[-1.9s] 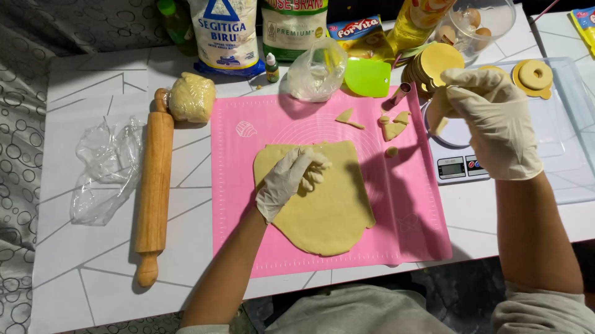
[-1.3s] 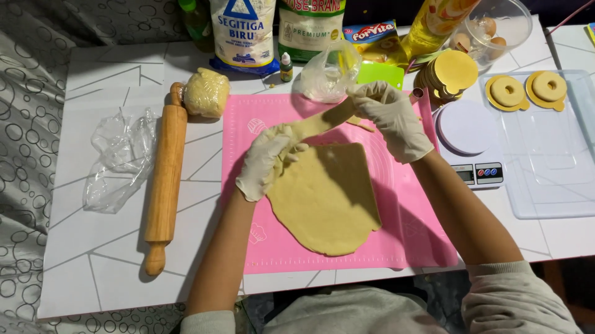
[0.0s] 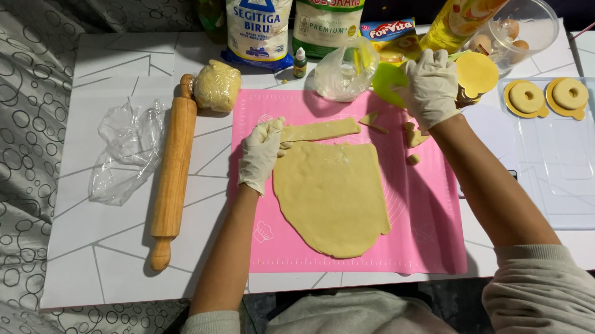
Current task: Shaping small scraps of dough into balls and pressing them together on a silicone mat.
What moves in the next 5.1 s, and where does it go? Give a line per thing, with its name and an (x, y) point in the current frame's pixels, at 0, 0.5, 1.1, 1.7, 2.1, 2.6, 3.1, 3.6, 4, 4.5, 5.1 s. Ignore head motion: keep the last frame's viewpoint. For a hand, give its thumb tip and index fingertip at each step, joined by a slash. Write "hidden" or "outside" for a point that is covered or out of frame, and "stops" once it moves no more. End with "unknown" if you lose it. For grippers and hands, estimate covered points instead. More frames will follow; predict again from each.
strip of dough: (319, 130) (316, 131) (315, 132) (315, 132) (315, 131) (344, 117) (345, 139) (368, 153) (469, 124) (487, 130) (487, 130)
green plastic dough scraper: (390, 84) (354, 113) (346, 106) (371, 101) (406, 77) (407, 90) stops
left hand: (280, 122)/(285, 121) (280, 122)/(281, 119) (281, 122)/(281, 118) (280, 122)/(281, 118) (280, 120)/(285, 118) (340, 101)/(334, 110) (317, 117)/(316, 115) (368, 141)/(367, 138) (296, 128)/(301, 147) (277, 133)/(285, 133) (281, 131)/(295, 147)
right hand: (390, 89)/(415, 75) (356, 120)/(355, 111) (346, 118)/(346, 108) (385, 98)/(379, 93) (402, 77)/(435, 48) (361, 126)/(353, 117) (374, 150)/(374, 142) (369, 146)/(369, 151) (488, 128)/(481, 130) (574, 140)/(552, 151) (586, 137)/(542, 145)

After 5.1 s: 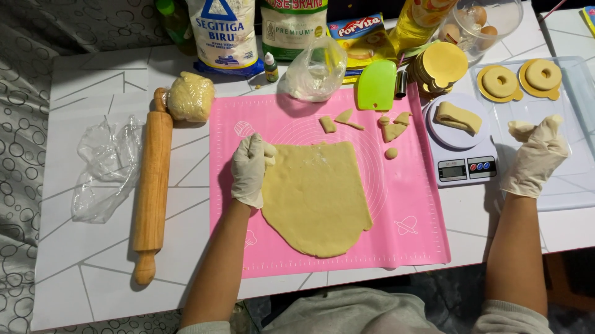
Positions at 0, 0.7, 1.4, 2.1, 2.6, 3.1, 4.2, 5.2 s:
strip of dough: (457, 118) (457, 118) (457, 118) (457, 118) (457, 118) (457, 118) (459, 105) (295, 144)
thin sliver of dough: (354, 125) (354, 125) (354, 126) (457, 112) (460, 113) (460, 113) hidden hidden
left hand: (256, 137)/(271, 152) (260, 138)/(268, 149) (266, 135)/(276, 159) (261, 132)/(275, 159) (261, 131)/(278, 157) (258, 135)/(270, 165) (261, 136)/(277, 161) (291, 150)/(294, 140)
right hand: (554, 118)/(515, 129) (506, 114)/(485, 117) (360, 135)/(366, 125) (479, 105)/(499, 109) (538, 95)/(524, 96) (540, 91)/(519, 99) (460, 108)/(469, 120) (317, 122)/(322, 128)

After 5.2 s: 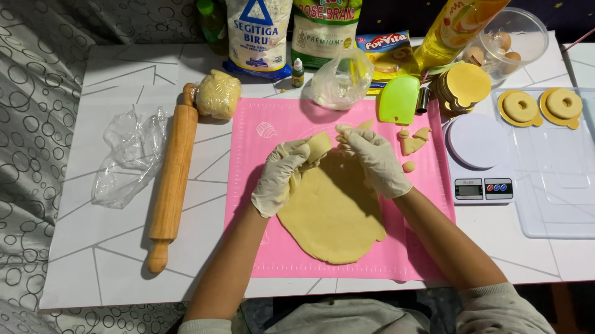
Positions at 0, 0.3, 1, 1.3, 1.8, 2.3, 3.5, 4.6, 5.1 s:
strip of dough: (318, 147) (317, 151) (322, 158) (322, 158) (325, 163) (309, 156) (317, 135) (312, 137) (313, 140)
left hand: (313, 152)/(317, 142) (333, 161)/(326, 148) (312, 150)/(308, 146) (319, 150)/(320, 146) (319, 144)/(338, 144) (306, 150)/(312, 159) (309, 135)/(318, 132) (314, 142)/(320, 136) (305, 145)/(312, 133)
right hand: (342, 127)/(345, 134) (315, 157)/(314, 144) (309, 137)/(314, 139) (334, 164)/(337, 152) (311, 162)/(315, 152) (349, 152)/(327, 141) (317, 128)/(327, 136) (343, 78)/(349, 77) (351, 85)/(345, 82)

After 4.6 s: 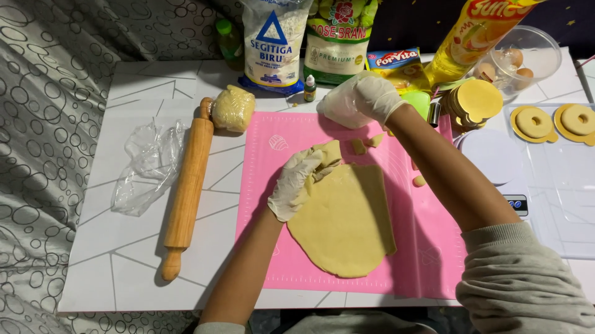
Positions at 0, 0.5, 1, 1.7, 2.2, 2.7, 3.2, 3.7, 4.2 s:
strip of dough: (325, 156) (326, 158) (328, 164) (311, 165) (308, 162) (319, 154) (313, 158) stops
left hand: (327, 160)/(333, 155) (318, 164)/(325, 152) (338, 160)/(334, 160) (311, 148)/(312, 144) (303, 149)/(302, 145) (321, 149)/(318, 147) (323, 152)/(319, 143) (321, 154)/(319, 147) (320, 159)/(321, 152)
right hand: (355, 95)/(361, 94) (364, 105)/(358, 102) (330, 144)/(332, 148) (315, 145)/(310, 143) (319, 147)/(313, 143) (325, 153)/(318, 141) (327, 159)/(318, 146) (322, 159)/(313, 150) (348, 124)/(352, 122)

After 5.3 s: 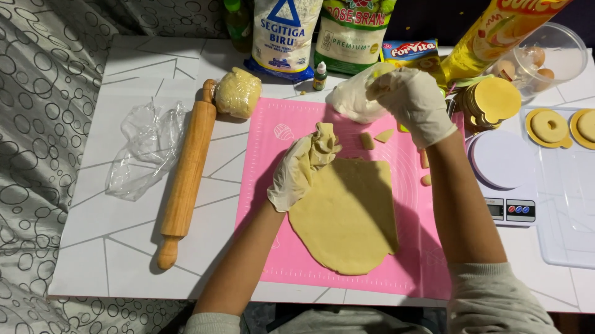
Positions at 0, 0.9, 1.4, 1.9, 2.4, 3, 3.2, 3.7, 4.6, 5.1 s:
left hand: (308, 138)/(316, 130) (321, 143)/(324, 136) (314, 138)/(319, 135) (319, 150)/(318, 140) (317, 135)/(324, 130) (327, 137)/(324, 138) (315, 137)/(315, 138) (306, 138)/(314, 137) (320, 137)/(321, 146) (311, 140)/(312, 144)
right hand: (369, 94)/(369, 92) (336, 135)/(329, 130) (332, 121)/(333, 120) (327, 139)/(330, 130) (326, 146)/(322, 136) (322, 134)/(323, 131) (325, 133)/(331, 132) (319, 128)/(321, 126) (329, 131)/(328, 136) (343, 122)/(337, 129)

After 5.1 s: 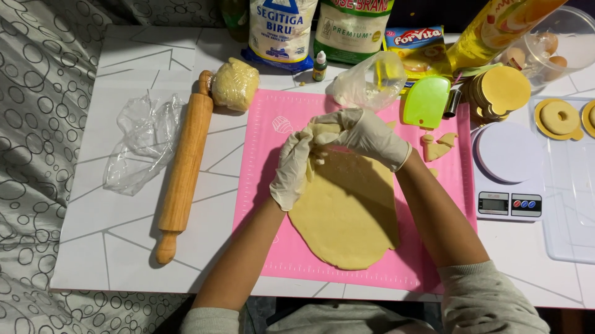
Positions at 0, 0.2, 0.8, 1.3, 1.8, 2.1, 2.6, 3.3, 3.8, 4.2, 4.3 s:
strip of dough: (324, 132) (332, 127) (328, 123) (330, 130) (347, 108) (358, 87) (363, 76) (408, 68) (401, 76) (405, 85) (406, 85)
left hand: (310, 134)/(311, 137) (311, 136)/(316, 138) (313, 129)/(319, 141) (322, 139)/(327, 130) (347, 99)/(344, 106) (349, 91)/(353, 77) (351, 80)/(343, 82) (331, 57)/(332, 95) (335, 58)/(336, 99) (335, 65)/(331, 97) (335, 68)/(331, 97)
right hand: (343, 115)/(336, 123) (349, 113)/(347, 123) (330, 140)/(334, 133) (327, 142)/(332, 137) (344, 124)/(340, 110) (363, 93)/(362, 89) (365, 92)/(363, 57) (433, 42)/(396, 49) (415, 49)/(385, 46) (424, 45)/(404, 67) (423, 47)/(409, 74)

